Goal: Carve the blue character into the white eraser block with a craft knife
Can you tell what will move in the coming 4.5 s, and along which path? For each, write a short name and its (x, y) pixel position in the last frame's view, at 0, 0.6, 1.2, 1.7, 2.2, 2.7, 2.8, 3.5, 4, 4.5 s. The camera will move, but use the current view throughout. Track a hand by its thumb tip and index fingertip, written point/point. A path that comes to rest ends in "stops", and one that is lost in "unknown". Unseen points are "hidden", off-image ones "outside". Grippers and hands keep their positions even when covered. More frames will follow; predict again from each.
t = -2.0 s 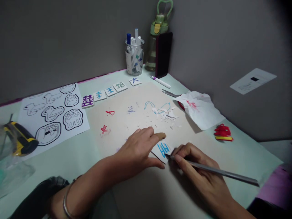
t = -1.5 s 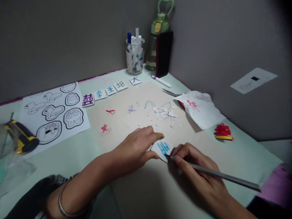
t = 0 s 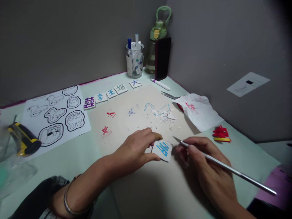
white eraser block with blue character: (162, 150) (178, 148) (178, 164) (176, 175) (156, 183) (164, 193) stops
silver craft knife: (221, 164) (218, 175) (227, 189) (223, 193) (242, 201) (237, 209) (235, 212) outside outside outside
left hand: (160, 158)/(162, 141) (184, 166)/(174, 135) (162, 154)/(159, 141) (174, 185)/(153, 144) (157, 200)/(148, 166) (159, 202)/(157, 174) (160, 201)/(157, 174) (170, 204)/(159, 171) (167, 200)/(160, 171) (166, 201)/(160, 173)
right hand: (188, 143)/(183, 145) (185, 157)/(185, 146) (193, 174)/(185, 156) (191, 186)/(180, 160) (209, 180)/(189, 172) (195, 198)/(188, 196) (192, 200)/(188, 197) (192, 205)/(192, 205) (190, 207)/(189, 208) (188, 206)/(189, 212)

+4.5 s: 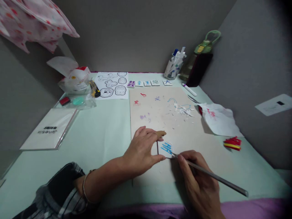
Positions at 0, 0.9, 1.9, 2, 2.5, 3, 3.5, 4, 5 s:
white eraser block with blue character: (166, 149) (166, 149) (176, 152) (176, 150) (174, 148) (172, 150) (170, 149) stops
silver craft knife: (209, 173) (208, 171) (209, 178) (208, 178) (203, 181) (195, 180) (190, 171) (188, 171) (192, 177)
left hand: (163, 157)/(167, 135) (163, 157)/(166, 136) (174, 160)/(177, 134) (173, 158)/(176, 134) (166, 150)/(166, 128) (171, 153)/(175, 134) (166, 156)/(171, 135) stops
right hand: (180, 156)/(178, 161) (180, 156)/(179, 164) (183, 155)/(190, 160) (183, 154)/(190, 160) (178, 154)/(184, 160) (174, 156)/(180, 162) (168, 158)/(175, 161) stops

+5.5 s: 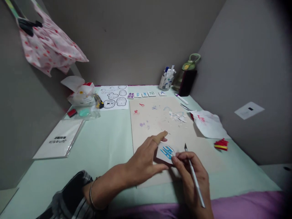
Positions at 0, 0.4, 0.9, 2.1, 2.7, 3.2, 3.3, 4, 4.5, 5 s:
white eraser block with blue character: (167, 153) (168, 155) (168, 156) (166, 161) (169, 165) stops
silver craft knife: (194, 175) (199, 178) (199, 179) (216, 183) (219, 182) (218, 175) (217, 174) (206, 173) (204, 173) (203, 174)
left hand: (167, 165)/(167, 133) (165, 164)/(170, 136) (166, 164)/(169, 136) (168, 171)/(172, 145) (170, 184)/(176, 147) (171, 181)/(174, 143) (165, 170)/(176, 144) (169, 178)/(174, 144) stops
right hand: (174, 155)/(178, 160) (177, 158)/(180, 160) (179, 158)/(180, 160) (186, 165)/(186, 166) (190, 160)/(190, 164) (189, 160)/(190, 164) (189, 159)/(188, 165) (179, 160)/(178, 168) (177, 160)/(176, 168) (177, 161)/(176, 169)

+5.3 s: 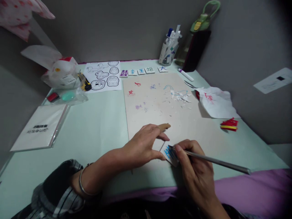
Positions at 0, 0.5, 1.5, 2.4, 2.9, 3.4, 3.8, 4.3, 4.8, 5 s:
white eraser block with blue character: (169, 153) (169, 153) (169, 153) (169, 153) (169, 153) (171, 151) (172, 153) (177, 152) (177, 151) (175, 148)
silver craft knife: (210, 159) (210, 159) (210, 156) (209, 157) (209, 157) (210, 152) (216, 161) (220, 163) stops
left hand: (168, 161)/(175, 126) (168, 161)/(174, 126) (168, 161)/(175, 127) (168, 162)/(173, 128) (167, 161)/(171, 128) (164, 157)/(173, 131) (168, 152)/(174, 132) (162, 151)/(187, 133) (164, 151)/(193, 137) (166, 153)/(186, 135)
right hand: (178, 146)/(177, 155) (178, 146)/(177, 155) (180, 145)/(178, 154) (178, 144)/(177, 154) (177, 146)/(177, 156) (179, 145)/(179, 155) (181, 149)/(180, 159) (186, 152)/(184, 161) (185, 151)/(184, 161) (184, 151)/(182, 160)

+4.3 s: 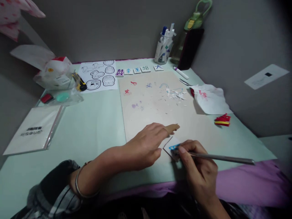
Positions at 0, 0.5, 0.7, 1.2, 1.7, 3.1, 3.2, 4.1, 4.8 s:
white eraser block with blue character: (172, 148) (172, 147) (171, 145) (169, 144) (169, 144) (166, 144) stops
silver craft knife: (213, 157) (213, 156) (212, 157) (212, 158) (212, 161) (214, 167) (214, 168) (214, 179) (217, 171)
left hand: (159, 148)/(182, 129) (161, 148)/(188, 133) (162, 150)/(181, 131) (164, 151)/(176, 131) (163, 152)/(172, 131) (164, 151)/(171, 132) (164, 151)/(170, 132) (168, 152)/(168, 133) (170, 153)/(169, 133)
right hand: (181, 148)/(180, 157) (181, 147)/(180, 157) (180, 147)/(178, 155) (180, 148)/(178, 156) (180, 148)/(178, 156) (180, 151)/(178, 160) (180, 151)/(179, 160) (180, 154)/(181, 162) (181, 149)/(181, 157)

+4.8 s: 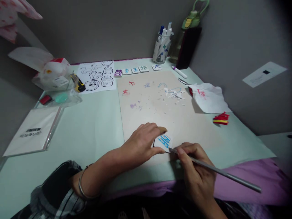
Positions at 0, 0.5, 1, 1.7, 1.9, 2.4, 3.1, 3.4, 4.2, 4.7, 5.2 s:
white eraser block with blue character: (163, 142) (163, 143) (167, 139) (172, 141) (167, 137) (168, 134) (167, 134) (167, 134) (167, 135) (169, 135) (164, 135)
silver craft knife: (214, 169) (216, 172) (198, 165) (191, 162) (198, 164) (198, 162) (197, 162) (198, 164) (197, 165) (198, 164) (199, 162)
left hand: (167, 152)/(167, 133) (167, 152)/(167, 136) (171, 146)/(173, 122) (170, 146)/(180, 131) (170, 144)/(173, 121) (169, 143)/(172, 121) (170, 144)/(170, 116) (170, 142)/(170, 119) (166, 141)/(169, 120) (166, 144)/(173, 122) (153, 126)/(159, 108)
right hand: (179, 148)/(179, 156) (180, 151)/(180, 159) (177, 144)/(181, 145) (174, 144)/(179, 147) (178, 142)/(183, 146) (175, 140)/(184, 147) (173, 141)/(182, 147) (173, 141)/(184, 148) (171, 143)/(182, 150) (173, 142)/(184, 149) (172, 140)/(183, 146)

